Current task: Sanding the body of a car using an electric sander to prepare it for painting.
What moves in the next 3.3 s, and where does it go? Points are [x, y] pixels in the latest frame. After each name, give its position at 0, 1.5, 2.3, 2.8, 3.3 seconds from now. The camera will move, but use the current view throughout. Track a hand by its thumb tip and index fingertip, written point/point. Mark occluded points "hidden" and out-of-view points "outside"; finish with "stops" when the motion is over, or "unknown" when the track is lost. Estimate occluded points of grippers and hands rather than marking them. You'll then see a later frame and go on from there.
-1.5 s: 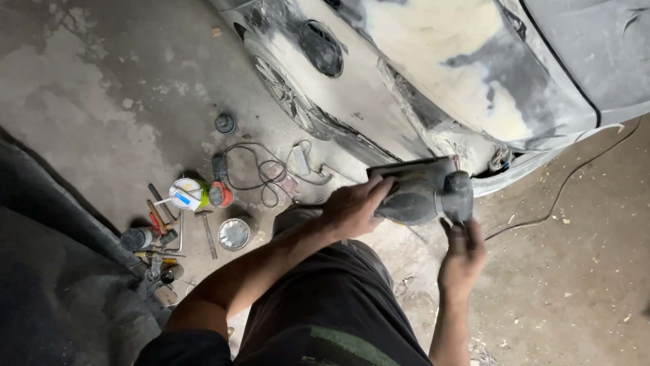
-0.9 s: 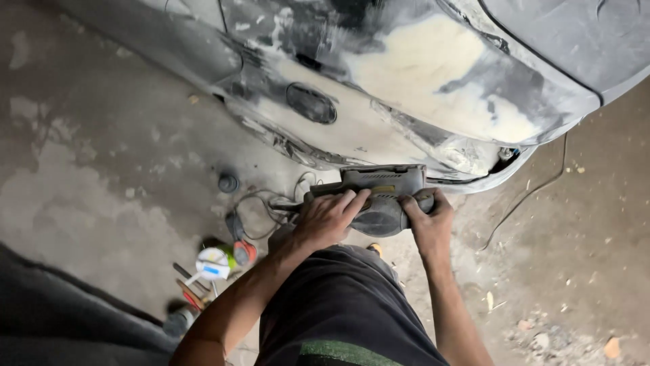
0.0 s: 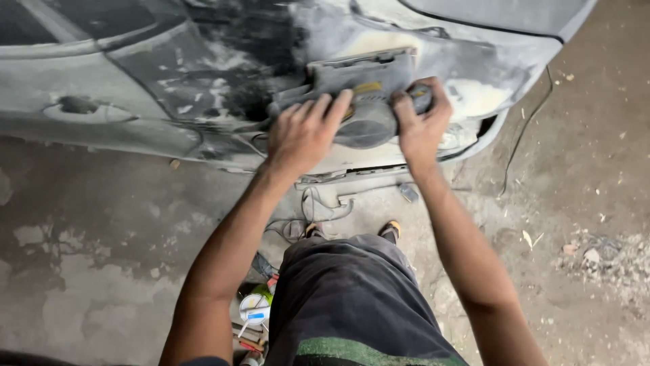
grey electric sander: [361, 102] [381, 67] [324, 86] [308, 97] [304, 114]
left hand: [335, 117]/[345, 91] [357, 124]/[328, 95] [250, 125]/[219, 121] [267, 134]/[240, 133] [214, 132]/[198, 130]
right hand: [397, 97]/[405, 99] [452, 0]/[454, 22] [390, 7]/[402, 26] [355, 21]/[373, 39] [330, 36]/[353, 34]

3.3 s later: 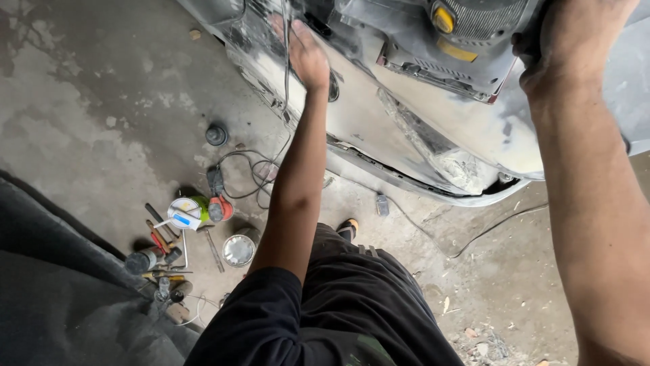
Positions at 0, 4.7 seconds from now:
left hand: [299, 26]/[276, 16] [341, 84]/[327, 86]

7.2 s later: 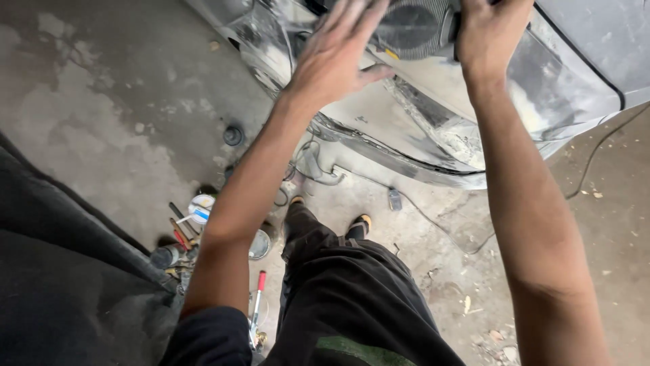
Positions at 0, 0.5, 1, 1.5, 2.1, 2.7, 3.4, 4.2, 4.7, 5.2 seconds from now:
grey electric sander: [406, 26] [431, 115] [340, 188] [351, 167] [352, 169] [348, 166] [360, 167] [389, 167] [410, 183] [357, 157]
left hand: [389, 65]/outside [416, 151]/[424, 87] [327, 217]/[334, 173] [323, 195]/[333, 168] [326, 194]/[335, 173] [326, 195]/[329, 171] [328, 185]/[335, 173] [353, 180]/[364, 172] [371, 195]/[385, 183] [328, 180]/[335, 162]
right hand: outside [483, 95]/[480, 100] [360, 186]/[373, 190] [354, 181]/[376, 179] [342, 189]/[367, 188] [331, 193]/[358, 186] [357, 187]/[374, 191] [390, 188]/[404, 192] [415, 199]/[429, 205] [355, 179]/[372, 179]

